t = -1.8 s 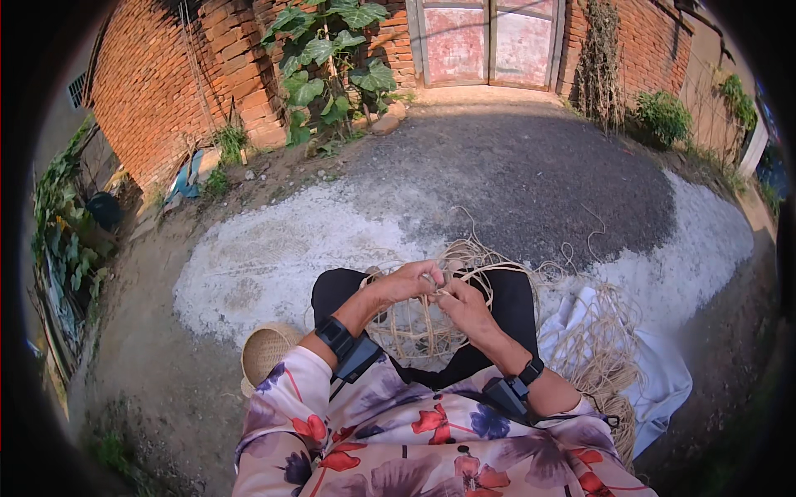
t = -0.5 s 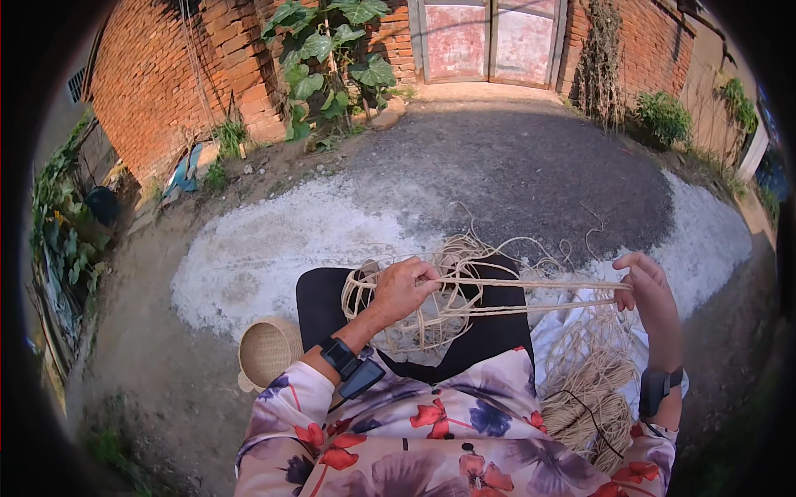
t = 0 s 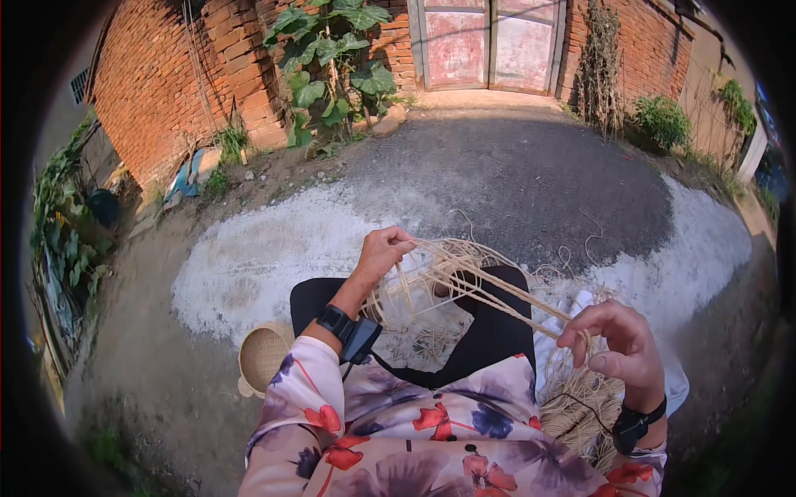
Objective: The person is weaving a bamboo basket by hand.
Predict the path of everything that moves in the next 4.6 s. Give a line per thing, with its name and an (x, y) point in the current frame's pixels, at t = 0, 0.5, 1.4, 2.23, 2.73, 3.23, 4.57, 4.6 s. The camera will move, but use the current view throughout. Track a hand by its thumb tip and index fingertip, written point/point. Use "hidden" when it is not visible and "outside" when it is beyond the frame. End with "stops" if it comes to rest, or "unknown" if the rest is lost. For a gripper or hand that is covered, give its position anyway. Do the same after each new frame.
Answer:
open bamboo basket frame: (423, 280) (433, 261) (420, 291) (428, 316) (428, 308) (419, 317) (427, 309) (426, 309)
long pale weaving strand: (522, 299) (542, 257) (580, 252) (467, 370) (519, 289) (505, 274) (522, 306) (521, 310)
left hand: (413, 248)/(411, 248) (411, 238)/(410, 237) (408, 265)/(405, 265) (427, 287)/(425, 285) (426, 282)/(424, 284) (429, 282)/(422, 296) (428, 290)/(415, 292) (428, 290)/(415, 293)
right hand: (592, 364)/(579, 329) (637, 285)/(632, 275) (709, 254)/(700, 252) (476, 375)/(475, 365) (585, 322)/(590, 315) (439, 306)/(442, 297) (659, 347)/(662, 343) (638, 351)/(643, 342)

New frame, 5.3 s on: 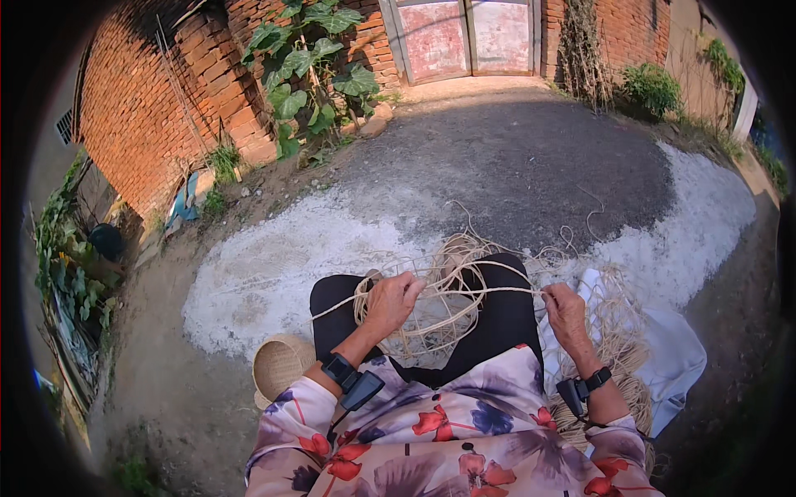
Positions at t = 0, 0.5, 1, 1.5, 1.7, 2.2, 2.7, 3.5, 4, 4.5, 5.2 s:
open bamboo basket frame: (420, 313) (420, 317) (418, 315) (415, 310) (410, 303) (417, 306) (420, 306) (420, 278) stops
long pale weaving strand: (510, 290) (460, 312) (447, 301) (553, 257) (575, 264) (479, 318) (530, 308) (452, 301) (422, 296) (423, 295) (498, 312)
left hand: (420, 282)/(410, 287) (427, 285)/(420, 302) (424, 291)/(418, 294) (416, 284)/(408, 283) (406, 271)/(399, 278) (412, 273)/(404, 286) (420, 275)/(410, 290) (408, 241)/(404, 256) (409, 238)/(404, 254) (410, 238)/(405, 253) (402, 239)/(400, 254)
right hand: (550, 296)/(549, 295) (478, 308)/(476, 300) (453, 311)/(456, 319) (683, 238)/(678, 254) (734, 272)/(730, 277) (482, 334)/(490, 315) (625, 346)/(634, 346) (468, 327)/(474, 326) (428, 314)/(425, 303) (436, 316)/(428, 307) (634, 385)/(636, 389)

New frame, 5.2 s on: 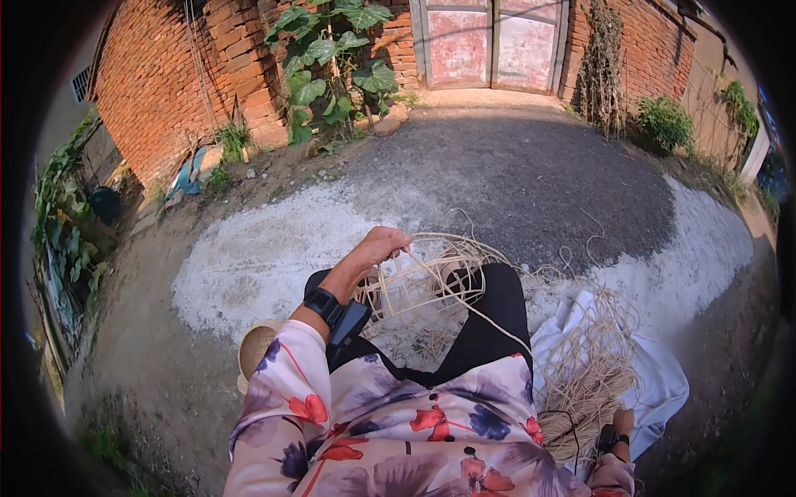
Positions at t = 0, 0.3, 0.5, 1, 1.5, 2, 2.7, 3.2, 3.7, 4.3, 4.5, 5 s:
open bamboo basket frame: (420, 276) (427, 279) (426, 281) (424, 306) (415, 309) (421, 309) (420, 312) (419, 310) (418, 316) (416, 317) (419, 315) (412, 311)
long pale weaving strand: (491, 323) (499, 312) (475, 312) (470, 275) (432, 273) (439, 320) (433, 322) (431, 316) (434, 293) (448, 296) (441, 274) (513, 278)
left hand: (412, 238)/(407, 253) (416, 239)/(410, 254) (416, 241)/(409, 256) (431, 270)/(421, 278) (424, 270)/(420, 271) (428, 269)/(421, 274) (429, 279)/(420, 281) (430, 281)/(425, 278) (432, 285)/(432, 278) (430, 287)/(429, 280) (430, 287)/(428, 279) (430, 280)/(416, 275)
right hand: (617, 408)/(619, 413) (589, 342)/(590, 340) (480, 330)/(483, 311) (470, 278)/(479, 278) (430, 262)/(441, 259) (444, 353)/(437, 339) (444, 362)/(430, 349) (450, 350)/(441, 339) (441, 299)/(437, 285) (453, 305)/(463, 304) (451, 269)/(457, 269) (569, 282)/(574, 279)

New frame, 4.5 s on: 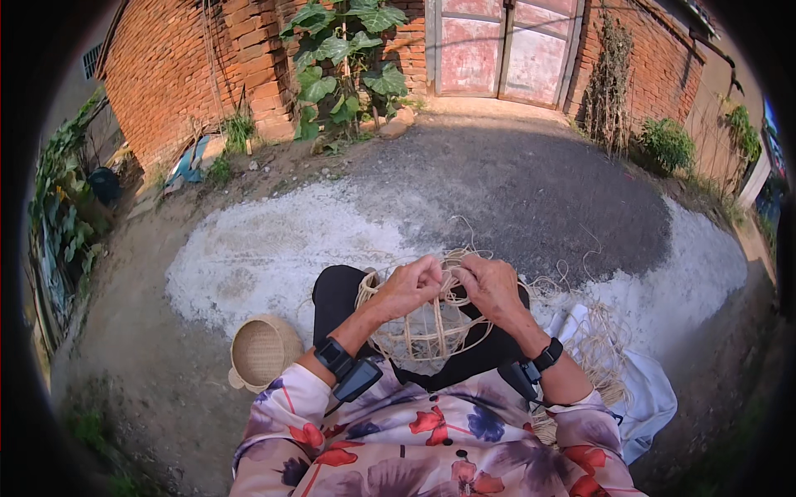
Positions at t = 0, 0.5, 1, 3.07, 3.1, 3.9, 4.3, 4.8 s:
long pale weaving strand: (449, 278) (515, 287) (515, 320) (441, 296) (441, 295) (446, 287) (453, 292) (532, 289)
right hand: (460, 274)/(465, 275) (569, 294)/(574, 291) (651, 396)/(656, 387) (442, 314)/(451, 302) (441, 314)/(451, 301) (445, 287)/(453, 292) (461, 276)/(458, 293) (594, 308)/(603, 314)

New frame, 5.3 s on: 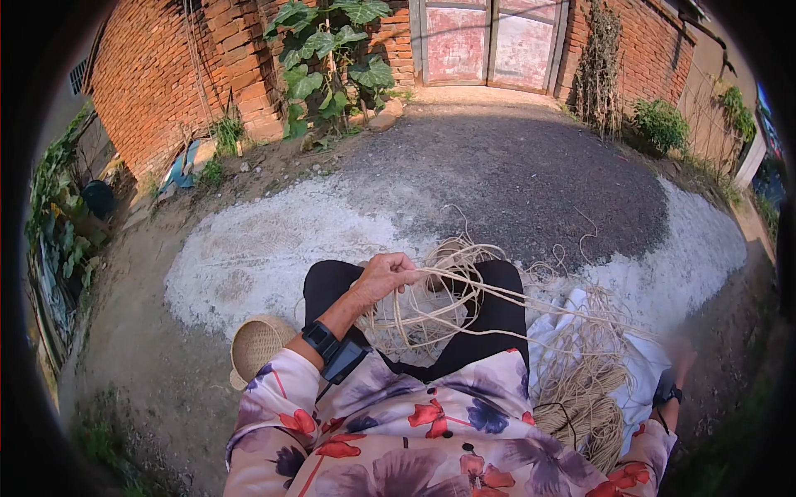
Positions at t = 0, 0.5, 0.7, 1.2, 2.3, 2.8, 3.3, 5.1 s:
long pale weaving strand: (541, 304) (454, 353) (510, 300) (482, 265) (472, 294) (532, 301) (499, 316) (440, 294)
left hand: (420, 279)/(413, 279) (420, 272)/(414, 274) (417, 276)/(414, 276) (421, 274)/(417, 288) (426, 288)/(416, 284) (423, 281)/(413, 283) (422, 277)/(416, 275) (416, 257)/(406, 270)
right hand: (681, 347)/(687, 349) (455, 364)/(456, 362) (565, 309)/(560, 316) (507, 299)/(508, 289) (488, 308)/(498, 310) (694, 327)/(693, 326) (573, 318)/(573, 305) (431, 323)/(436, 315)

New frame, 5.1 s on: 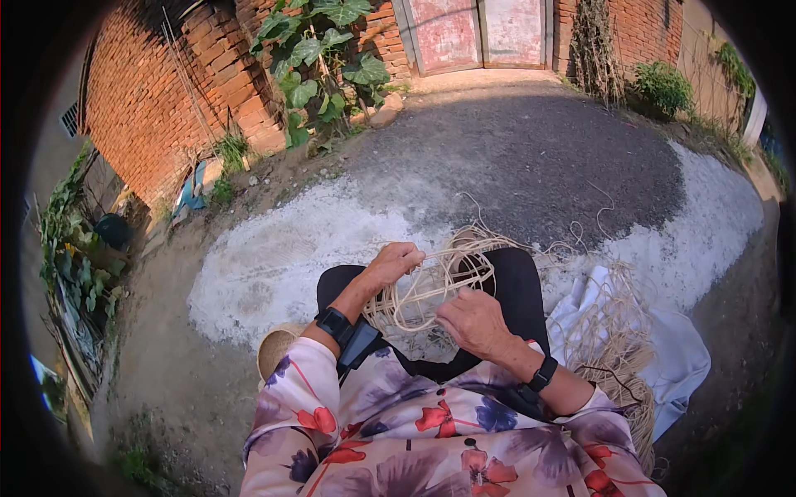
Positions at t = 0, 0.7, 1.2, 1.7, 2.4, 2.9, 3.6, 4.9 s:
open bamboo basket frame: (429, 291) (430, 290) (429, 288) (427, 285) (416, 272) (403, 249) (416, 255) (392, 235)
long pale weaving strand: (448, 291) (447, 301) (447, 298) (449, 295) (454, 286) (436, 265) (451, 280) (510, 303)
left hand: (423, 254)/(415, 268) (426, 256)/(417, 268) (426, 255)/(416, 267) (413, 247)/(408, 259) (383, 240)/(384, 250) (359, 224)/(361, 235) (377, 229)/(378, 243) (350, 210)/(355, 221)
right hand: (441, 321)/(445, 313) (452, 332)/(456, 328) (453, 331)/(457, 328) (456, 321)/(457, 315) (471, 284)/(470, 287) (518, 285)/(519, 269) (465, 281)/(471, 251) (626, 372)/(634, 379)

